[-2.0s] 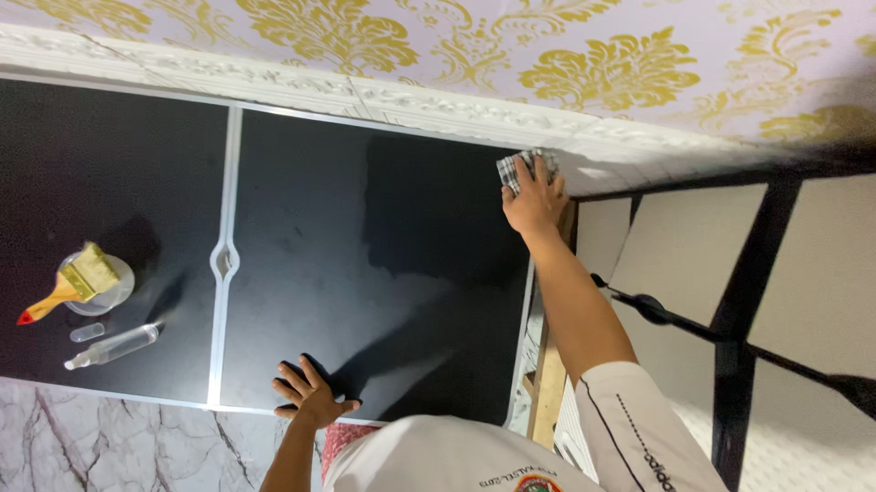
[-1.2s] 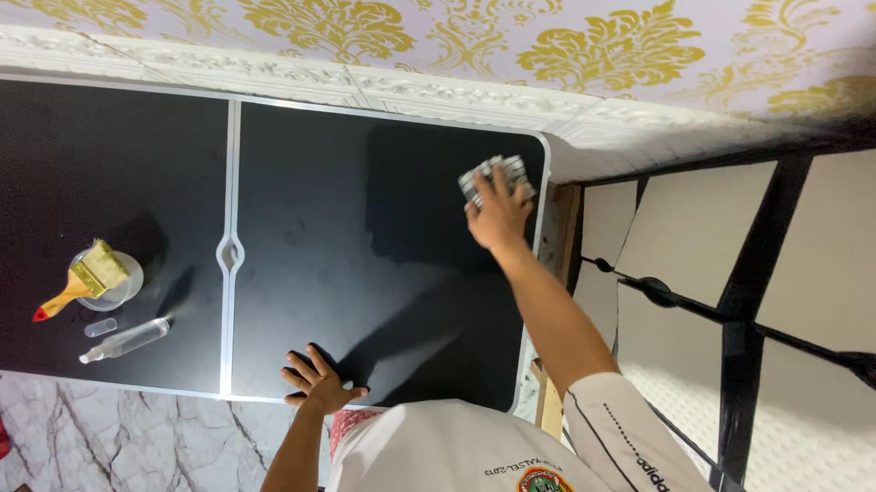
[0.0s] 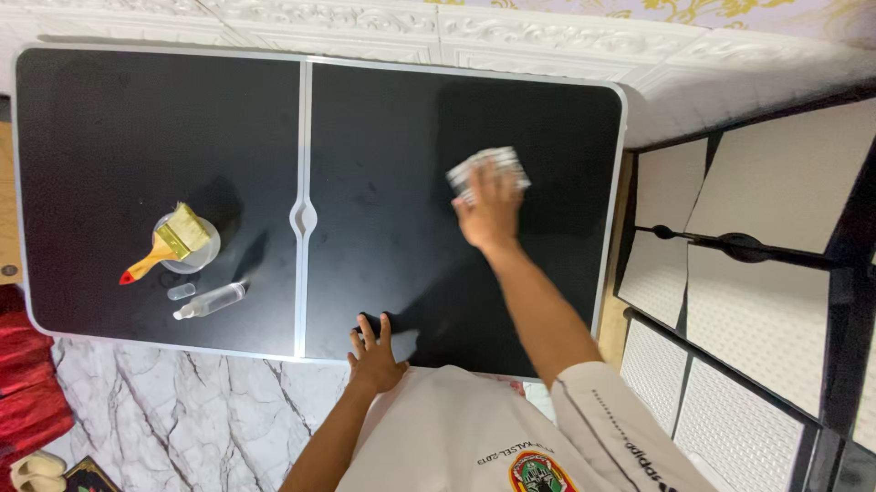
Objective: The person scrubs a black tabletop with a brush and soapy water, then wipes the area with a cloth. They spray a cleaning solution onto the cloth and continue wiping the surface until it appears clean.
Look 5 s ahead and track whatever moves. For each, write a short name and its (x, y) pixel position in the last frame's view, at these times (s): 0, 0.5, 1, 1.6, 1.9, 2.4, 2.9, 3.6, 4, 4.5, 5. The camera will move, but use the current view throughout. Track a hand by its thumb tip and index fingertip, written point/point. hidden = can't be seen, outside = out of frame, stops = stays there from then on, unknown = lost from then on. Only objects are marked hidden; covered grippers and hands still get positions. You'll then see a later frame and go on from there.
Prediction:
black and white checkered cloth: (489, 176) (477, 173) (494, 194) (459, 111) (462, 143) (573, 209) (549, 205) (586, 121) (514, 136) (464, 193) (464, 155)
left hand: (406, 365)/(382, 315) (402, 361)/(382, 313) (402, 356)/(381, 311) (414, 352)/(374, 319) (415, 352)/(377, 318) (413, 349)/(375, 315) (412, 349)/(375, 315) stops
right hand: (457, 204)/(475, 167) (464, 204)/(461, 166) (511, 202)/(527, 179) (428, 151)/(441, 109) (432, 186)/(446, 146) (526, 227)/(557, 200) (520, 220)/(540, 190) (548, 139)/(572, 105) (494, 170)/(496, 137) (456, 230)/(441, 198) (452, 194)/(444, 160)

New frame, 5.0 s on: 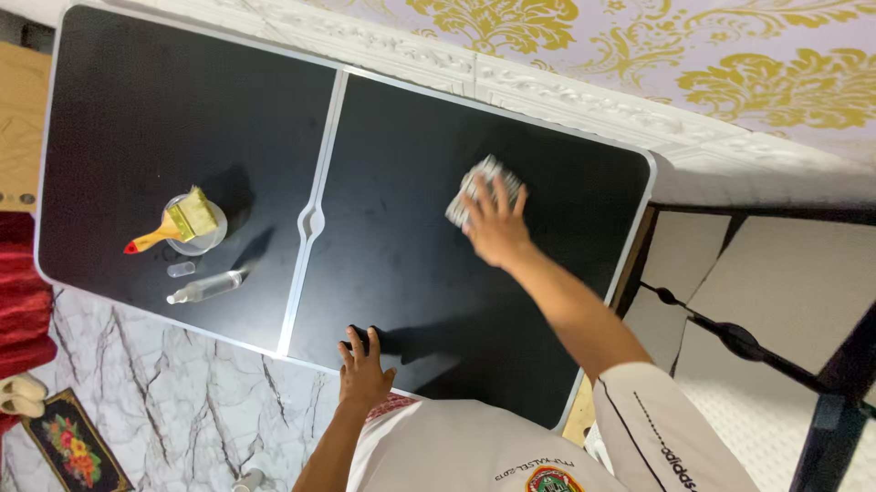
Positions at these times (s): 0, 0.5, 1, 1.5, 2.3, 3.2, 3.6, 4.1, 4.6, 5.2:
black and white checkered cloth: (483, 194) (598, 263) (445, 340) (325, 370) (311, 361) (292, 347) (288, 343) (329, 335) (353, 335) (414, 394)
clear plastic spray bottle: (209, 287) (209, 287) (209, 287) (209, 287) (209, 287) (209, 287) (209, 287) (237, 344) (225, 370) (329, 434)
left hand: (392, 371)/(370, 328) (387, 365)/(370, 330) (395, 351)/(396, 326) (290, 375)/(293, 350) (311, 371)/(316, 353) (238, 349)/(215, 334) (239, 344)/(208, 325) (213, 364)/(183, 335) (183, 376)/(184, 324) (333, 473)/(327, 407)
right hand: (465, 228)/(463, 194) (586, 284)/(588, 263) (466, 357)/(462, 329) (382, 362)/(356, 343) (315, 376)/(323, 348) (333, 372)/(342, 338) (296, 373)/(272, 359) (312, 387)/(315, 332) (366, 342)/(367, 320) (408, 432)/(441, 379)

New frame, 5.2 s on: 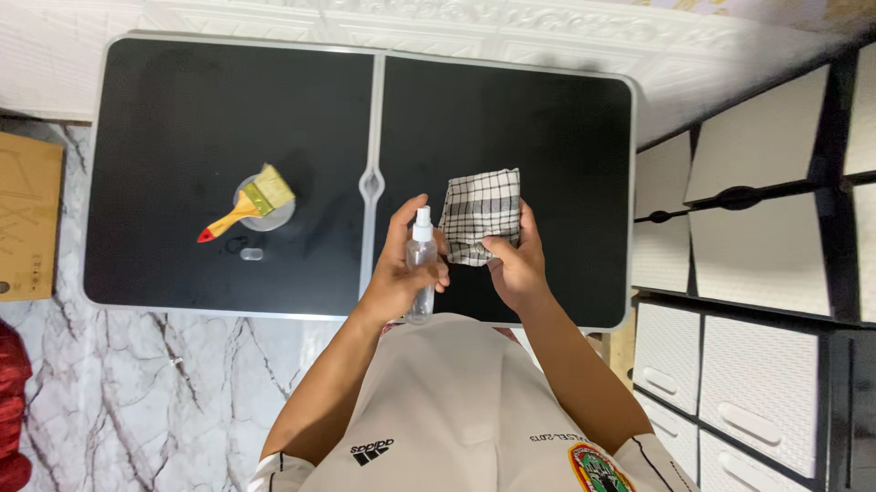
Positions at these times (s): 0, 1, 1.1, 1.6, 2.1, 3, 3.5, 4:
black and white checkered cloth: (482, 215) (539, 204) (539, 204) (512, 213) (524, 269) (560, 237) (561, 175) (474, 234)
clear plastic spray bottle: (422, 262) (478, 233) (487, 236) (484, 232) (323, 263) (300, 261) stops
left hand: (439, 272)/(425, 198) (474, 242)/(491, 187) (479, 246)/(499, 192) (482, 255)/(493, 195) (335, 263)/(296, 238) (328, 292)/(294, 291) (387, 290)/(379, 286) (475, 236)/(470, 217)
right hand: (487, 239)/(500, 194) (539, 243)/(570, 178) (537, 242)/(567, 178) (521, 243)/(532, 189) (531, 284)/(541, 251) (563, 256)/(588, 229) (564, 195)/(581, 156) (503, 240)/(491, 219)

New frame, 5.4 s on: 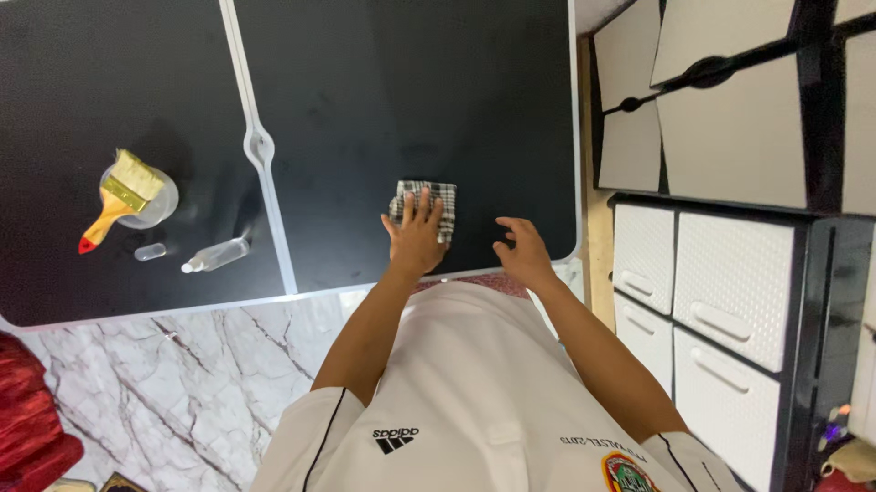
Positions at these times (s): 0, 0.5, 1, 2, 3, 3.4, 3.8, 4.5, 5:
black and white checkered cloth: (424, 210) (440, 239) (452, 242) (572, 197) (475, 134) (452, 153) (457, 221) (585, 202) (578, 129)
left hand: (447, 244)/(440, 199) (435, 259)/(432, 216) (376, 283)/(381, 248) (380, 279)/(374, 235) (368, 290)/(376, 252) (365, 288)/(379, 254) (376, 284)/(382, 249) (388, 292)/(388, 247) (398, 299)/(394, 257)
right hand: (497, 245)/(499, 220) (441, 265)/(446, 225) (425, 267)/(436, 228) (563, 217)/(560, 182) (464, 158)/(453, 123) (442, 175)/(428, 138) (446, 243)/(433, 211) (573, 222)/(566, 190) (555, 147)/(559, 109)

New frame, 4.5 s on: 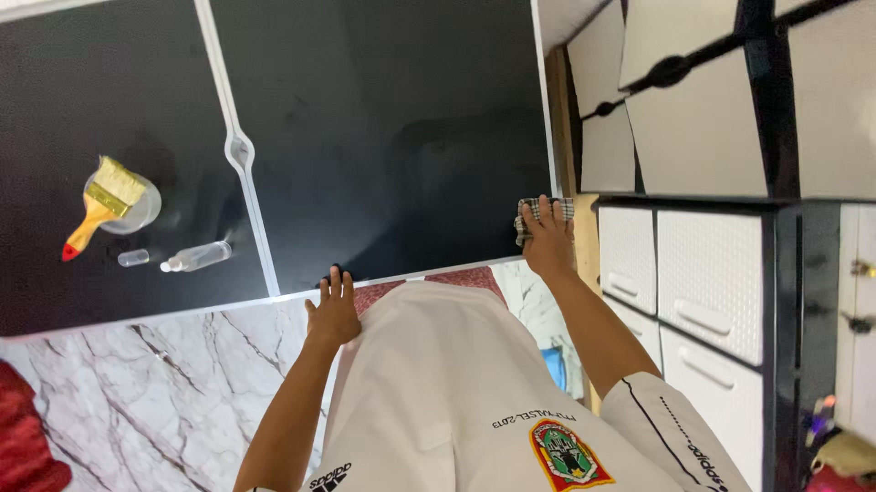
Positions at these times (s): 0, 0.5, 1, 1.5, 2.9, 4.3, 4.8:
black and white checkered cloth: (543, 219) (529, 147) (450, 151) (442, 230) (519, 156) (475, 228) (470, 217)
clear plastic spray bottle: (199, 257) (199, 257) (199, 257) (199, 257) (199, 257) (219, 264) (339, 251)
left hand: (346, 319)/(345, 272) (356, 325)/(351, 282) (353, 326)/(357, 285) (349, 319)/(354, 282) (348, 316)/(353, 275) (220, 262)/(178, 263) (359, 257)/(318, 218)
right hand: (533, 239)/(524, 207) (508, 165)/(510, 128) (431, 178)/(428, 136) (427, 253)/(415, 218) (491, 169)/(517, 130) (464, 251)/(461, 212) (465, 238)/(449, 203)

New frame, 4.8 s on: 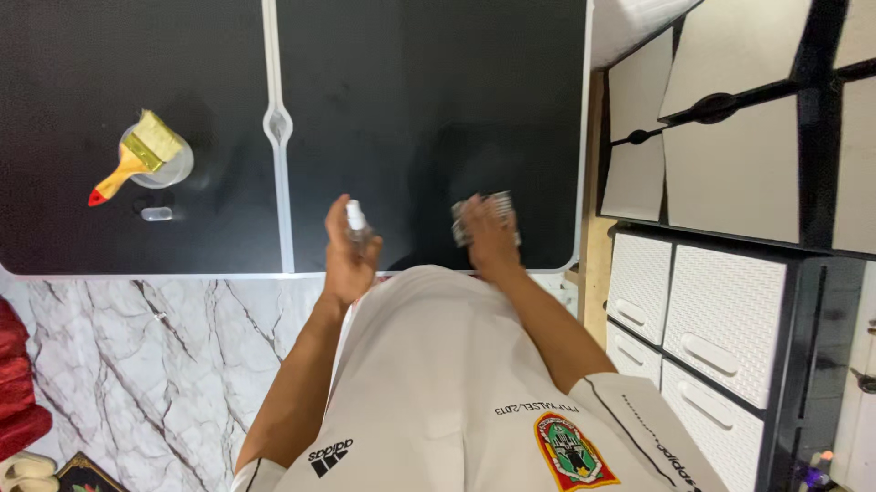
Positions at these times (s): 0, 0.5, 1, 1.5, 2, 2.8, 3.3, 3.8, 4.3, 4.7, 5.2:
black and white checkered cloth: (485, 219) (503, 198) (495, 206) (498, 210) (480, 209) (544, 232) (540, 220) (491, 204) (524, 194) (548, 183) (551, 164)
clear plastic spray bottle: (357, 230) (448, 235) (454, 237) (399, 233) (246, 236) (238, 226) (221, 224) stops
left hand: (374, 239)/(341, 194) (452, 247)/(456, 197) (450, 250)/(464, 199) (404, 241)/(383, 194) (257, 239)/(199, 217) (258, 251)/(205, 223) (355, 277)/(345, 244) (357, 282)/(340, 247) stops
right hand: (477, 240)/(467, 202) (531, 187)/(502, 178) (522, 198)/(494, 185) (501, 211)/(500, 190) (463, 231)/(463, 196) (515, 239)/(537, 212) (513, 236)/(527, 199) (480, 232)/(472, 196) (501, 215)/(509, 175) (524, 203)/(534, 169) (517, 175)/(538, 143)

